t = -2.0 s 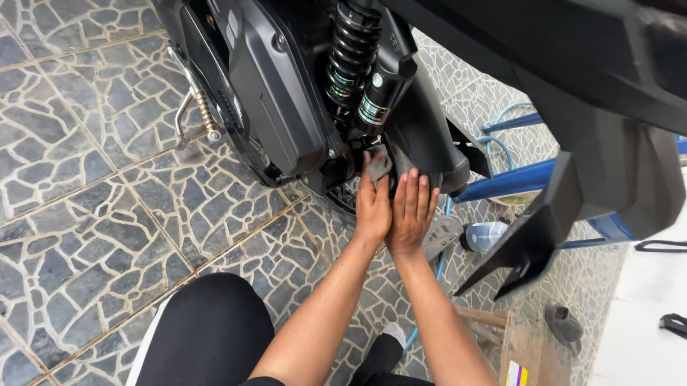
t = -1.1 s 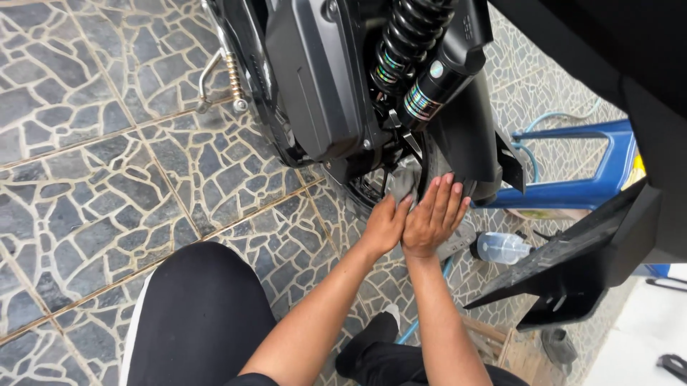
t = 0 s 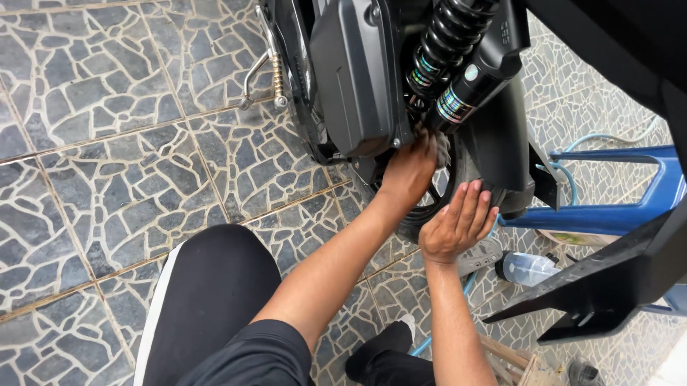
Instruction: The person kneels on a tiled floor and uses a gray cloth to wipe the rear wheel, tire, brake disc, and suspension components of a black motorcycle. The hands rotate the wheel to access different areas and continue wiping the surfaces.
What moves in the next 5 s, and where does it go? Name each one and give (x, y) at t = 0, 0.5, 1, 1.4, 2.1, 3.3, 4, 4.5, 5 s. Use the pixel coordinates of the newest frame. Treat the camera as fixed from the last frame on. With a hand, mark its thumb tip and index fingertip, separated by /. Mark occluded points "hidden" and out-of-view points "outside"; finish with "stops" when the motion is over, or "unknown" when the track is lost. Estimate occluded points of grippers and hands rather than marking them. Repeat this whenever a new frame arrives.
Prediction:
gray cloth: (440, 148) (443, 163) (450, 154) (423, 194) (423, 177) (404, 188) (429, 151) (420, 151) (428, 159)
left hand: (427, 151)/(432, 133) (444, 170)/(456, 153) (452, 163)/(451, 134) (402, 220)/(432, 197) (412, 189)/(428, 166) (384, 211)/(398, 181) (421, 165)/(428, 139) (427, 160)/(429, 154) (423, 177)/(425, 171)
right hand: (448, 205)/(463, 183) (444, 206)/(461, 184) (438, 215)/(463, 184) (439, 223)/(460, 190) (426, 211)/(477, 211) (425, 209)/(494, 207) (431, 191)/(498, 181) stops

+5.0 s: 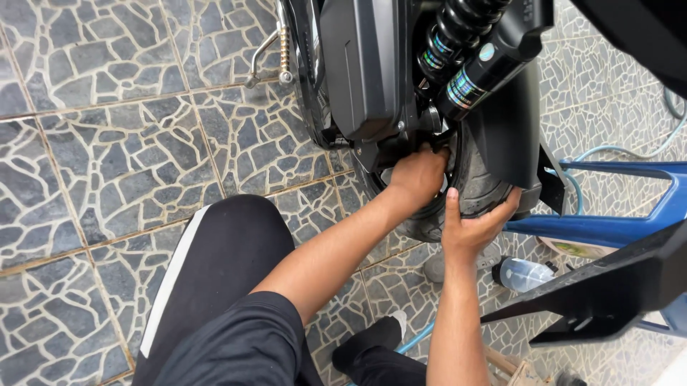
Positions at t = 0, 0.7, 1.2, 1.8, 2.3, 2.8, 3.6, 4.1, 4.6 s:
gray cloth: (442, 150) (451, 157) (419, 157) (436, 179) (433, 164) (439, 157) (425, 167) (432, 176) (439, 172)
left hand: (435, 168)/(438, 162) (432, 161)/(453, 136) (421, 167)/(419, 171) (428, 200)/(431, 191) (433, 177)/(424, 171) (434, 172)/(433, 142) (425, 185)/(436, 173) (412, 183)/(427, 166) (434, 175)/(444, 164)
right hand: (448, 180)/(515, 177) (454, 182)/(518, 180) (453, 183)/(517, 181) (457, 183)/(520, 182) (455, 183)/(519, 182) (457, 183)/(521, 183) (454, 181)/(519, 179) (451, 183)/(519, 183) (449, 197)/(495, 190)

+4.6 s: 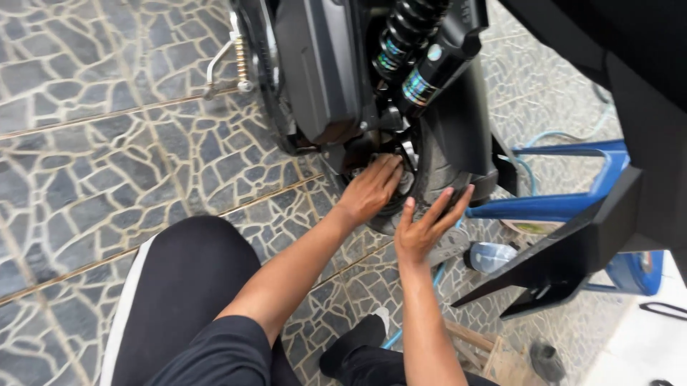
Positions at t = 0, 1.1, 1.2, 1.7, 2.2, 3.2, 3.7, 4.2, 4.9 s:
gray cloth: (399, 172) (406, 168) (408, 167) (409, 173) (414, 152) (401, 174) (398, 182) (392, 137) (397, 140)
left hand: (394, 175)/(403, 164) (393, 172)/(403, 158) (392, 172)/(402, 158) (399, 200)/(406, 165) (403, 157)/(403, 142) (403, 206)/(393, 196) (437, 212)/(436, 212) (409, 128)/(419, 119) (411, 148)/(418, 152)
right hand: (409, 196)/(449, 184) (418, 178)/(472, 168) (418, 174)/(471, 164) (410, 198)/(464, 188) (410, 196)/(467, 187) (409, 193)/(465, 188) (428, 197)/(463, 192) (431, 204)/(466, 192) (432, 206)/(468, 195)

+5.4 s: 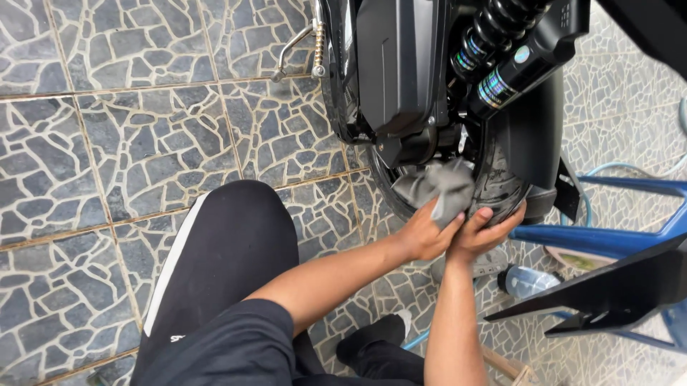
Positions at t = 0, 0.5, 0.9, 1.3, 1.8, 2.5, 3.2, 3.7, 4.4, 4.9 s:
gray cloth: (440, 189) (434, 195) (411, 206) (379, 175) (389, 186) (403, 201) (405, 194) (435, 196) (445, 187) (411, 203)
left hand: (468, 216)/(468, 200) (451, 231)/(455, 213) (438, 240)/(420, 209) (392, 194)/(385, 183) (409, 211)/(404, 194) (430, 222)/(414, 218) (418, 219)/(407, 229) (460, 228)/(463, 223) (432, 214)/(440, 199) (424, 203)/(417, 218)

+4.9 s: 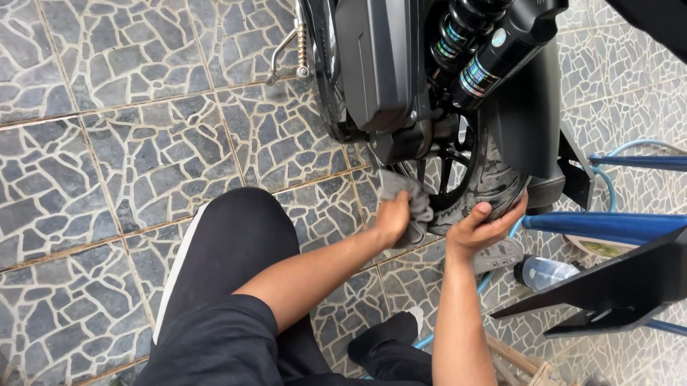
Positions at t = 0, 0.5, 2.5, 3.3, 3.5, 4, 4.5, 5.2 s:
gray cloth: (409, 202) (434, 174) hidden (439, 137) (416, 145) (373, 159) (419, 170) (435, 184)
black motorcycle rear wheel with tire: (459, 169) (460, 171) (475, 171) (474, 175) (476, 175) (475, 173) (473, 172) (466, 173)
left hand: (421, 201)/(417, 216) (440, 152)/(441, 164) (438, 130)/(433, 121) (444, 155)/(457, 135) (442, 137)/(452, 119) (398, 185)/(404, 179) (413, 160)/(409, 163) (431, 203)/(432, 200)
right hand: (485, 196)/(525, 188) (484, 195)/(526, 188) (493, 197)/(533, 182) (498, 201)/(535, 185) (499, 201)/(537, 184) (496, 201)/(535, 184) (496, 199)/(533, 183) (493, 196)/(530, 183)

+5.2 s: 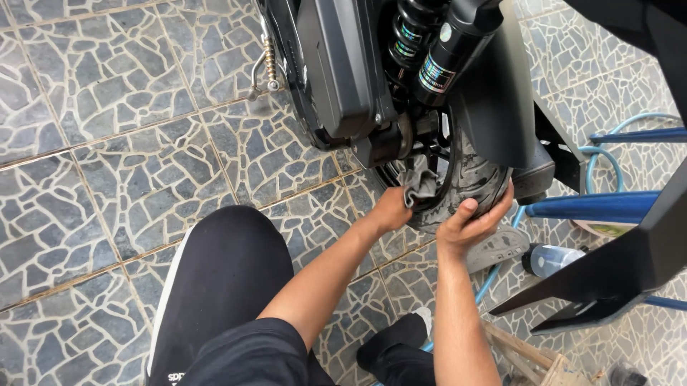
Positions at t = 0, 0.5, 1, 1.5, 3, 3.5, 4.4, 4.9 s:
gray cloth: (420, 182) (404, 188) (413, 173) (412, 162) (407, 179) (402, 191) (387, 197) (404, 182)
black motorcycle rear wheel with tire: (441, 172) (445, 168) (448, 169) (450, 168) (433, 173) (431, 188) (418, 178) (424, 182)
left hand: (418, 202)/(419, 199) (388, 196)/(408, 173) (404, 178)/(414, 173) (400, 171)/(414, 154) (396, 185)/(406, 170) (397, 195)/(405, 181) (378, 203)/(382, 193) (402, 194)/(393, 182)
right hand: (469, 193)/(508, 176) (469, 195)/(508, 175) (469, 196)/(509, 174) (468, 197)/(509, 176) (428, 193)/(491, 186) (428, 206)/(487, 204) (418, 216)/(447, 213) (419, 218)/(449, 216)

